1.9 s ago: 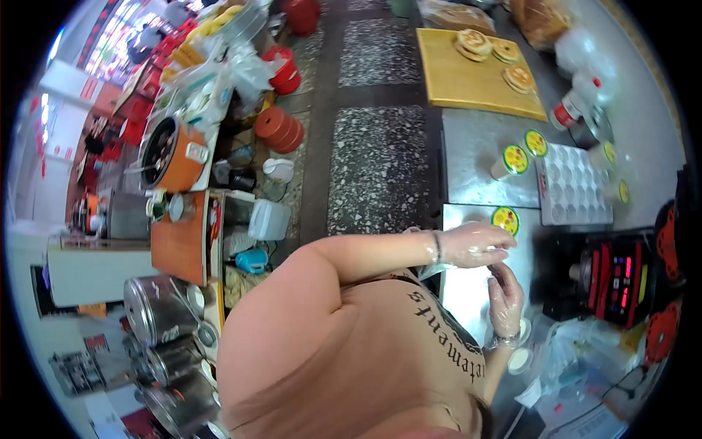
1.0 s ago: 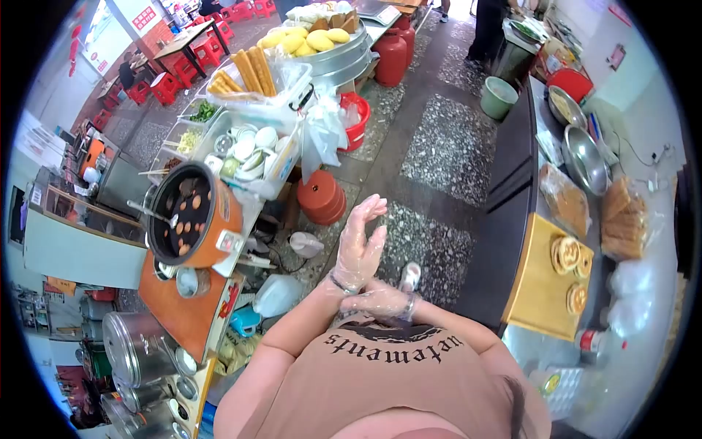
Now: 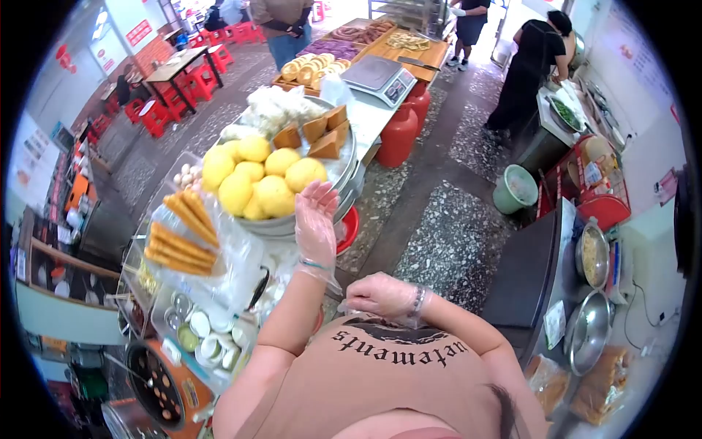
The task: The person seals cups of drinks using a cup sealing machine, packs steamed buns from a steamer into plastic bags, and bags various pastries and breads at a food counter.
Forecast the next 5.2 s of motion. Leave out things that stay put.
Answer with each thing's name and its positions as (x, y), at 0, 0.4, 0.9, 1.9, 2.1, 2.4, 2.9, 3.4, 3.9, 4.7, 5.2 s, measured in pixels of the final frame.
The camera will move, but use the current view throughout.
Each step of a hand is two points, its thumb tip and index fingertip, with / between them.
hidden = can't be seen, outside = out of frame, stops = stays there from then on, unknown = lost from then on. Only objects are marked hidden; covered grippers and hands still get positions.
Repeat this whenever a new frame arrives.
clear plastic bag: hidden hidden hidden hidden hidden hidden (335, 65) (376, 41) (445, 36) (457, 19) (448, 9)
left hand: (297, 198)/(318, 184) (419, 130)/(430, 140) (412, 76)/(426, 77) (390, 32)/(392, 33) (422, 34)/(423, 36) (410, 46)/(407, 50) (330, 62)/(328, 65) (364, 33)/(363, 36) (440, 33)/(439, 29) (457, 21)/(453, 17) (446, 6)/(445, 7)
right hand: (350, 306)/(353, 304) (417, 160)/(411, 164) (429, 71)/(420, 73) (430, 52)/(426, 51) (451, 49)/(447, 48) (441, 44)/(440, 46) (401, 53)/(401, 56) (384, 46)/(378, 37) (451, 40)/(450, 40) (460, 22)/(460, 22) (452, 8)/(448, 7)

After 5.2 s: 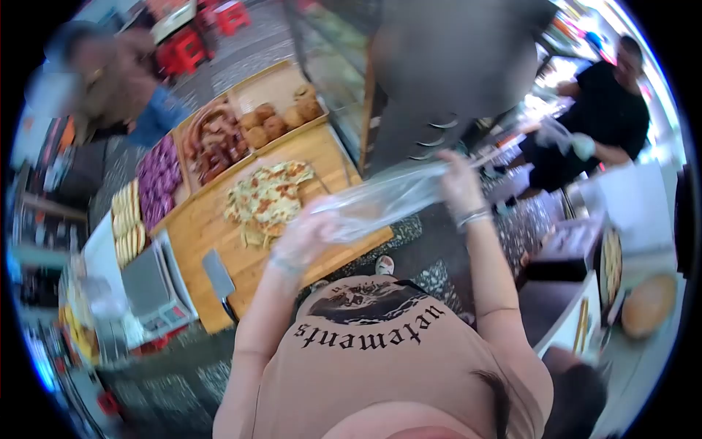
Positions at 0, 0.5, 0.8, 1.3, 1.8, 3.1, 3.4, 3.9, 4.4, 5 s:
clear plastic bag: (382, 200) (452, 132) (487, 187) (476, 126) (439, 127) (461, 122) (459, 119) (488, 117) (486, 122) (485, 110)
metal steamer drawer: (418, 133) (457, 102) (478, 118) (478, 132) stops
white steamed bun: hidden hidden hidden (455, 85) (451, 86) (456, 119) (458, 119) (471, 117) stops
white steamed bun: hidden hidden hidden (472, 79) (472, 79) (472, 79) (472, 79) (472, 79) (475, 79) (485, 107)
left hand: (334, 214)/(342, 206) (438, 180)/(429, 180) (459, 232)/(450, 218) (411, 129)/(417, 113) (373, 123)/(381, 118) (433, 128)/(408, 96) (459, 135)/(435, 101) (457, 129)/(436, 113) (441, 123)/(434, 129) (449, 94)/(452, 105)
right hand: (446, 175)/(441, 156) (479, 93)/(479, 93) (521, 157)/(524, 144) (525, 103)/(517, 90) (437, 89)/(445, 77) (474, 103)/(475, 83) (471, 129)/(470, 110) (488, 78)/(487, 72) (476, 82)/(476, 61) (521, 81)/(515, 85)

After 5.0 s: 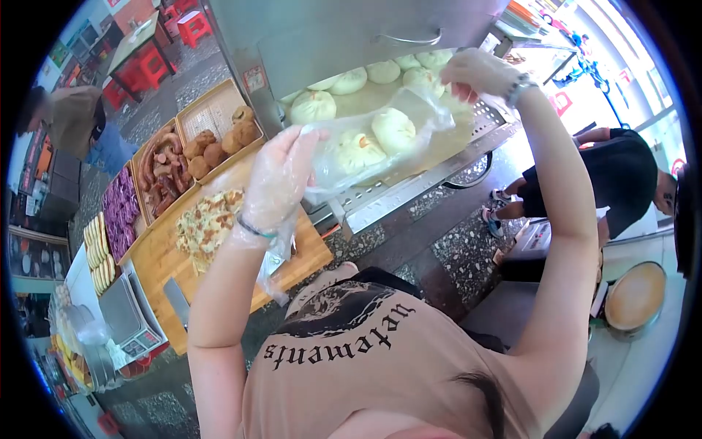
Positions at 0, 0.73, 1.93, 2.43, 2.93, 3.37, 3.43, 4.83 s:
clear plastic bag: (373, 143) (371, 142) (368, 134) (365, 116) (294, 176) (165, 311) (165, 322) (172, 385)
metal steamer drawer: (406, 154) (406, 154) (406, 154) (406, 154) (406, 154) (387, 141) (381, 132) hidden
white steamed bun: (358, 153) (358, 153) (354, 169) (350, 157) hidden hidden hidden hidden
white steamed bun: (393, 130) (393, 130) (399, 131) (394, 106) hidden hidden hidden hidden
white steamed bun: hidden hidden (347, 132) (333, 129) hidden hidden hidden hidden
bagged pastry in printed paper sleeve: (279, 247) (279, 247) (279, 247) (279, 247) (279, 247) (279, 247) (279, 247) (249, 253)
left hand: (315, 136)/(329, 144) (312, 149)/(320, 156) (282, 121)/(291, 133) (258, 63)/(274, 72) (175, 91)/(223, 80) (123, 314)/(112, 297) (126, 327)/(118, 312) (144, 403)/(143, 400)
right hand: (447, 85)/(443, 91) (451, 70)/(446, 69) (459, 98)/(453, 91) (451, 54)/(463, 49) (457, 103)/outside (398, 212)/(431, 170) (386, 198)/(418, 155) (253, 229)/(255, 223)

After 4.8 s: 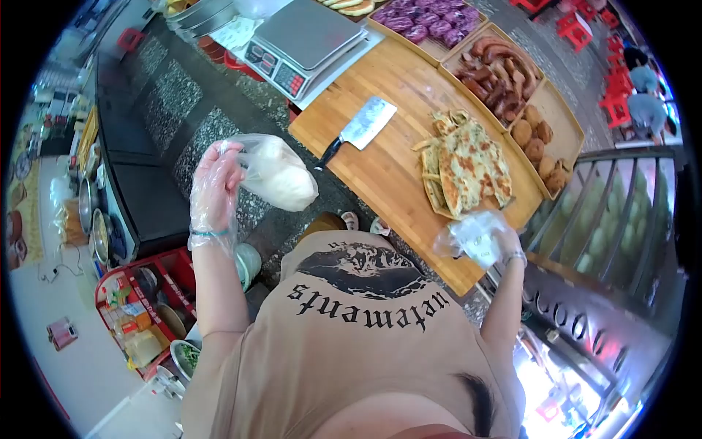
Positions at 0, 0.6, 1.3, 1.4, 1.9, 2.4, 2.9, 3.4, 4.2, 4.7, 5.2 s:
clear plastic bag: (276, 171) (212, 118) (192, 7) outside outside outside stops
bagged pastry in printed paper sleeve: (474, 237) (415, 106) outside outside (294, 7) (291, 1) (297, 9) outside outside outside outside
left hand: (233, 152)/(238, 147) (173, 94)/(177, 92) outside outside outside outside outside outside outside outside outside
right hand: (494, 233)/(494, 227) (435, 94)/(438, 86) outside outside outside/(308, 3) outside (280, 6)/(283, 10) outside outside outside outside

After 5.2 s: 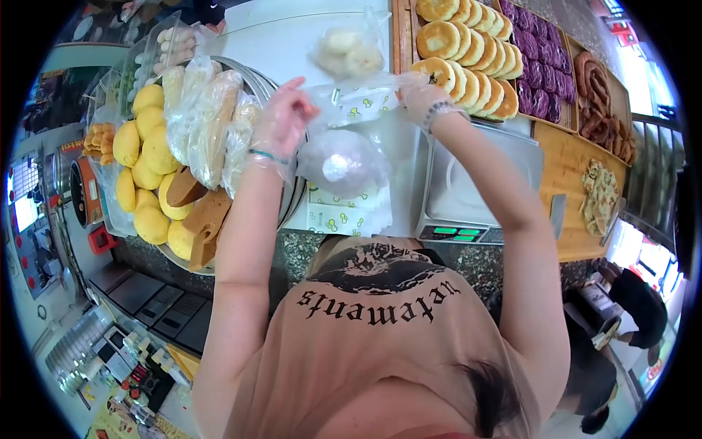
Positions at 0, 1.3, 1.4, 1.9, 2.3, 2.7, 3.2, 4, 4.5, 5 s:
bagged pastry in printed paper sleeve: (362, 103) (382, 110) stops
left hand: (302, 93)/(304, 79) (314, 111)/(309, 79) (290, 141)/(284, 110) (325, 234)/(319, 207) (316, 277)/(300, 257) (267, 269)/(258, 250) (229, 300)/(254, 295) (237, 285)/(252, 307) (238, 284)/(268, 294) (214, 315)/(238, 317)
right hand: (399, 104)/(407, 94) (464, 83)/(482, 70) (434, 132)/(446, 112) (413, 157)/(408, 140) (358, 85)/(352, 57) (374, 246)/(366, 232) (226, 297)/(229, 311) (257, 296)/(244, 266) (255, 289)/(251, 273) (242, 298)/(233, 285)

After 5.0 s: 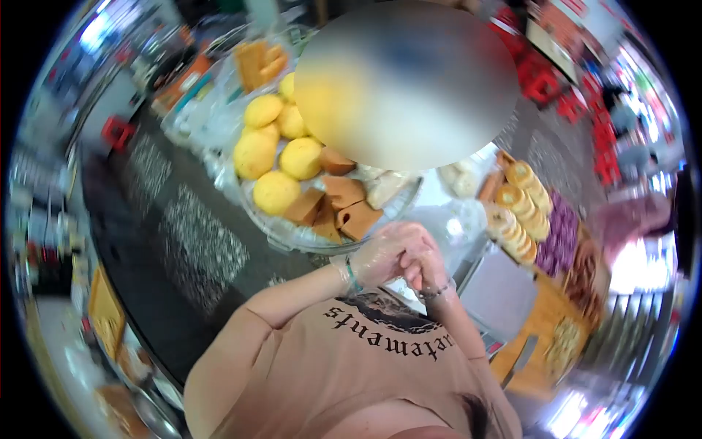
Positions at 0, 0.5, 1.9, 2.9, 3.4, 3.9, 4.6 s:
left hand: (422, 233)/(432, 247) (228, 269)/(232, 262) (76, 222)/(76, 218) (62, 269)/(61, 274) (67, 289)/(67, 293) (65, 301)/(66, 305) (61, 305)/(64, 308)
right hand: (410, 247)/(397, 238) (214, 255)/(216, 230) (73, 206)/(75, 203) (55, 249)/(55, 253) (61, 318)/(62, 316) (59, 318)/(59, 317) (60, 299)/(60, 307)

